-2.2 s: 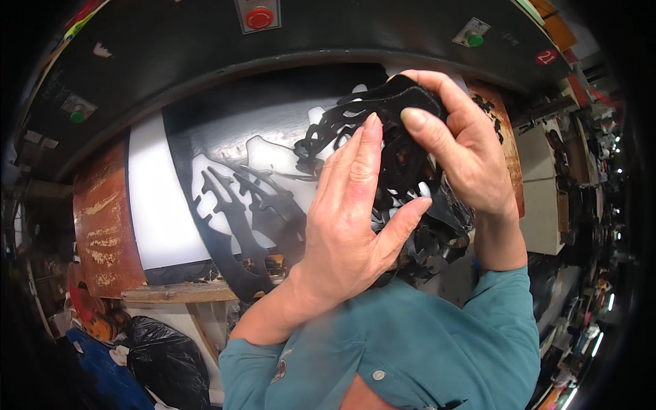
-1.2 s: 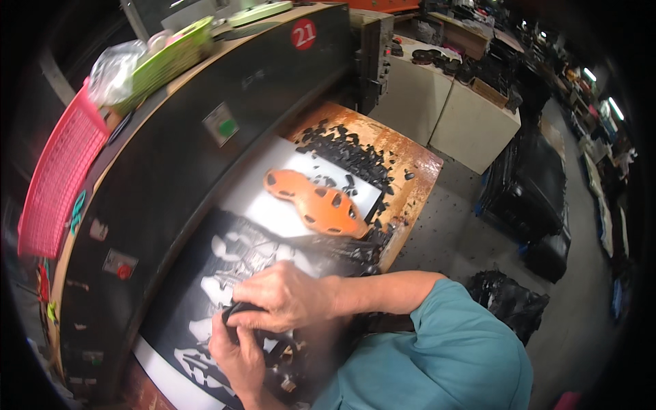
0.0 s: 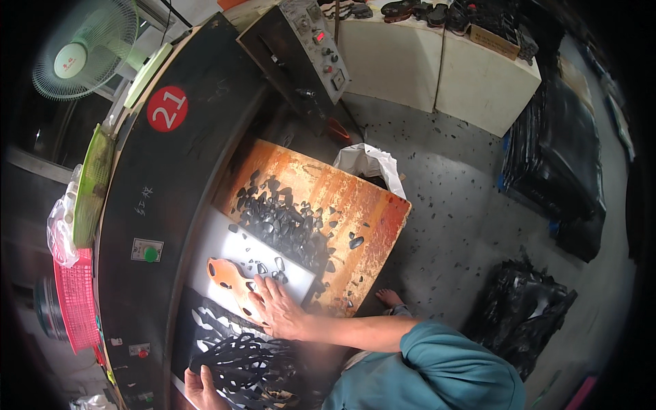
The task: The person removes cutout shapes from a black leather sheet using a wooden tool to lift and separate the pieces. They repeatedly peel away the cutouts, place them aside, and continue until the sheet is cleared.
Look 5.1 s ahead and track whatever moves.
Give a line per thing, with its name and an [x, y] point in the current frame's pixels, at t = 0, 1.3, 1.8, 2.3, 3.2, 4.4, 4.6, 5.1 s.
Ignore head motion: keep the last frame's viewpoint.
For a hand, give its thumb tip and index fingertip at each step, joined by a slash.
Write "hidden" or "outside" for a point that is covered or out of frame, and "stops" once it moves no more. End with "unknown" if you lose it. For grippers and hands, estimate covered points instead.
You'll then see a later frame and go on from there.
bunch of black leather cutouts: [244, 367] outside outside outside stops
orange wooden cutting die: [242, 290] [265, 271] [290, 238] [269, 265] [249, 345] [221, 377] [222, 379] [222, 385]
black leather sheet: [220, 333] [220, 333] [220, 333] [254, 350] [248, 360] [227, 383] stops
left hand: [202, 364]/[198, 364] outside/[190, 409] outside [204, 381]/[192, 377] [226, 393]/[213, 390] stops
right hand: [258, 321]/[253, 291] [296, 307]/[273, 277] [324, 273]/[299, 244] [301, 303]/[279, 267] [286, 369]/[250, 352] [255, 397]/[220, 379] [253, 396]/[220, 383] [247, 399]/[218, 391]

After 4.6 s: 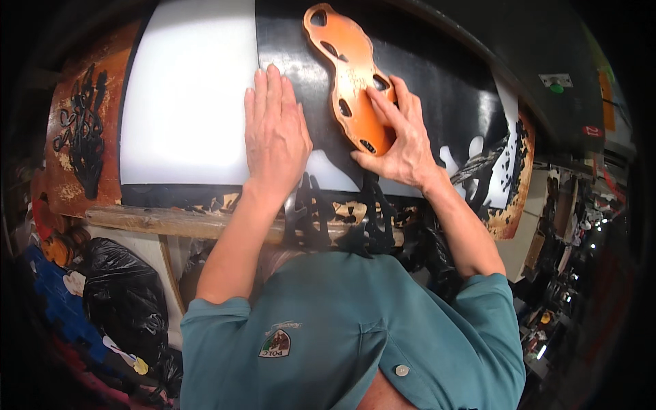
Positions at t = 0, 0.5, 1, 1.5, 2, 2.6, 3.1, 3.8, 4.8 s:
orange wooden cutting die: [354, 82] [332, 81] [332, 80] [336, 75] [332, 72] hidden hidden [322, 51] [399, 76]
black leather sheet: [395, 108] [395, 108] [395, 108] [395, 108] [398, 127] [428, 146] [417, 152] [395, 93] [395, 93]
white cutting board on sliding wooden tray: [323, 102] [323, 102] [323, 102] [323, 102] [352, 119] [385, 112] [388, 122] [357, 80] [357, 80]
left hand: [296, 108]/[285, 76] [290, 97]/[282, 67] [284, 95]/[275, 66] [289, 92]/[285, 67] [335, 171]/[324, 185] [356, 126]/[331, 146] [362, 137]/[337, 149] [290, 94]/[290, 79] [324, 145]/[318, 155]
right hand: [361, 157]/[370, 88] [332, 143]/[340, 83] [371, 207]/[381, 179] [340, 151]/[365, 97] [464, 117]/[458, 115] [475, 157]/[475, 162] [462, 160]/[463, 163] [320, 118]/[347, 56] [423, 120]/[391, 72]

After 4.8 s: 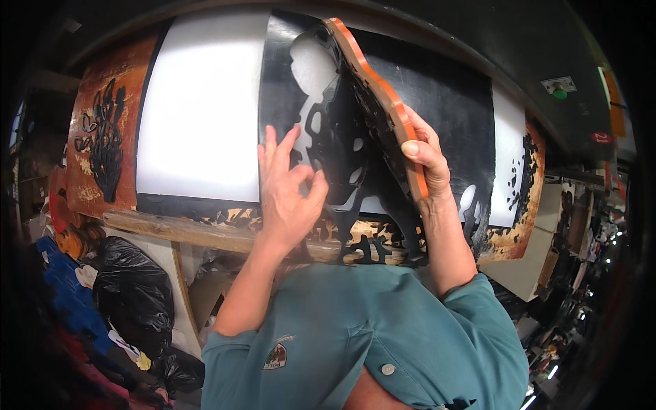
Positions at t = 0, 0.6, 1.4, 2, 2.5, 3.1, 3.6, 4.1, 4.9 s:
orange wooden cutting die: [379, 108] [432, 127] [381, 115] [391, 130] [415, 170] [415, 170] [415, 170] [415, 170] [401, 113]
black leather sheet: [374, 128] [374, 128] [374, 128] [383, 158] [398, 198] [421, 219] [407, 227] [382, 184] [366, 138]
white cutting board on sliding wooden tray: [333, 123] [333, 123] [333, 123] [375, 155] [386, 176] [398, 180] [386, 180] [366, 148] [351, 138]
left hand: [316, 174]/[309, 184] [292, 178]/[278, 134] [316, 127]/[302, 94] [343, 238]/[342, 240] [349, 220]/[342, 226] [365, 220]/[355, 224] [363, 233]/[360, 235] [342, 226]/[348, 226] [332, 129]/[334, 100]
right hand: [402, 151]/[378, 102] [428, 193]/[440, 128] [361, 166]/[384, 116] [378, 192]/[417, 149] [540, 180]/[540, 179] [519, 224]/[516, 226] [482, 232]/[483, 235] [479, 222]/[477, 219] [387, 170]/[403, 114]

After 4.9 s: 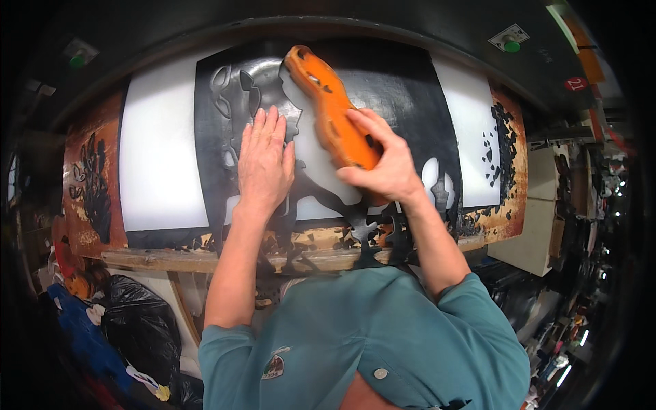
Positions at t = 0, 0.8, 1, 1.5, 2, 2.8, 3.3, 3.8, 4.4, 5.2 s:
orange wooden cutting die: [333, 115] [382, 112] [412, 116] [381, 119] [390, 131] [389, 130] [389, 130] [389, 140] [390, 151] hidden
black leather sheet: [323, 138] [323, 138] [323, 138] [323, 138] [323, 138] [328, 144] [334, 153] [334, 167] [328, 173] [347, 214]
white cutting board on sliding wooden tray: [313, 138] [313, 138] [313, 138] [313, 138] [313, 138] [313, 138] [313, 138] [313, 138] [323, 160] [326, 152]
left hand: [285, 145]/[280, 117] [317, 200]/[306, 212] [314, 196]/[299, 183] [320, 144]/[302, 109] [319, 143]/[309, 110] [319, 153]/[320, 117] [322, 149]/[322, 116] [327, 150]/[328, 125] [352, 233]/[347, 237] [342, 221]/[336, 223]
right hand: [338, 173]/[347, 114] [407, 154]/[380, 110] [423, 164]/[409, 116] [376, 176]/[385, 128] [409, 176]/[423, 132] [407, 110]/[404, 87] [436, 138]/[443, 121] [400, 196]/[418, 153] [403, 192]/[423, 152] [448, 218]/[449, 222]

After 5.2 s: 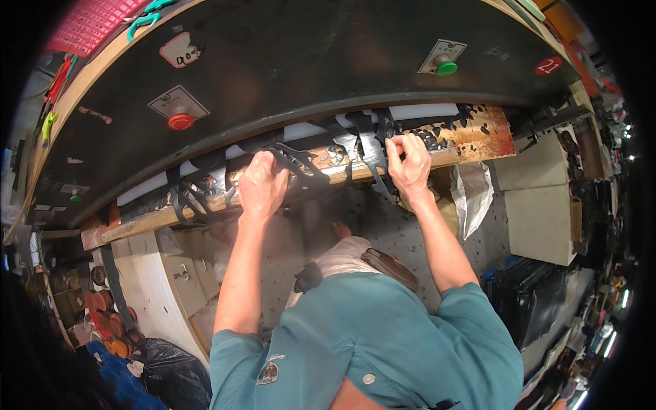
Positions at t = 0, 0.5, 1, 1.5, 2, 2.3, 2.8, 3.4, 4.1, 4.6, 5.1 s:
orange wooden cutting die: hidden hidden [298, 94] [285, 90] [320, 72] [357, 53] [435, 24] [388, 76] [391, 92] [372, 76] [319, 77]
black leather sheet: [287, 164] [282, 160] [265, 130] [270, 123] stops
white cutting board on sliding wooden tray: [287, 143] [282, 138] stops
left hand: [280, 168]/[272, 167] [283, 170]/[272, 166] [286, 185]/[279, 184] [259, 104]/[256, 88] [266, 117]/[259, 94] [263, 116]/[259, 98] [256, 113]/[253, 99] [253, 109]/[253, 96] [249, 111]/[251, 99] [254, 113]/[254, 101] [256, 114]/[256, 103]
right hand: [389, 139]/[394, 143] [390, 141]/[394, 143] [360, 115]/[368, 104] [293, 135]/[296, 92] [337, 98]/[335, 81] [374, 77]/[375, 65] [485, 42]/[426, 29] [391, 110]/[411, 77] [417, 103]/[433, 83] [379, 123]/[390, 83] [328, 117]/[336, 80]

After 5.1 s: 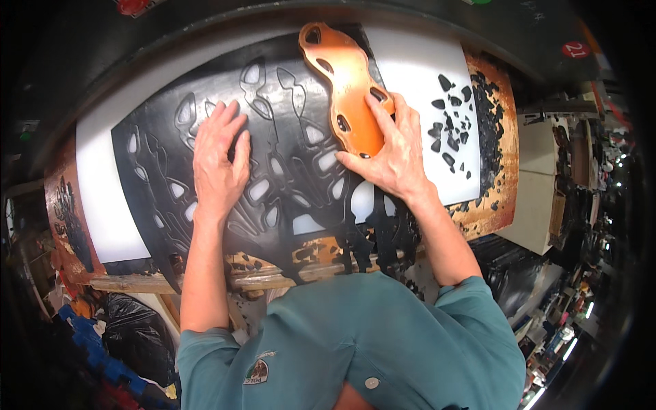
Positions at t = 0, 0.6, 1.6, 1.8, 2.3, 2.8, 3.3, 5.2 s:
orange wooden cutting die: [348, 90] [352, 98] [355, 106] [351, 103] [356, 102] [358, 111] [342, 95] [359, 105]
left hand: [243, 135]/[243, 117] [243, 128]/[243, 113] [248, 139]/[247, 120] [247, 136]/[245, 118] [296, 55]/[301, 37] [297, 61]/[291, 30] [269, 52]/[267, 16] [297, 201]/[302, 183]
right hand: [348, 155]/[371, 99] [384, 131]/[350, 86] [339, 125]/[362, 76] [334, 120]/[356, 71] [366, 187]/[392, 126] [382, 195]/[409, 141] [384, 182]/[417, 139] [389, 183]/[419, 149]

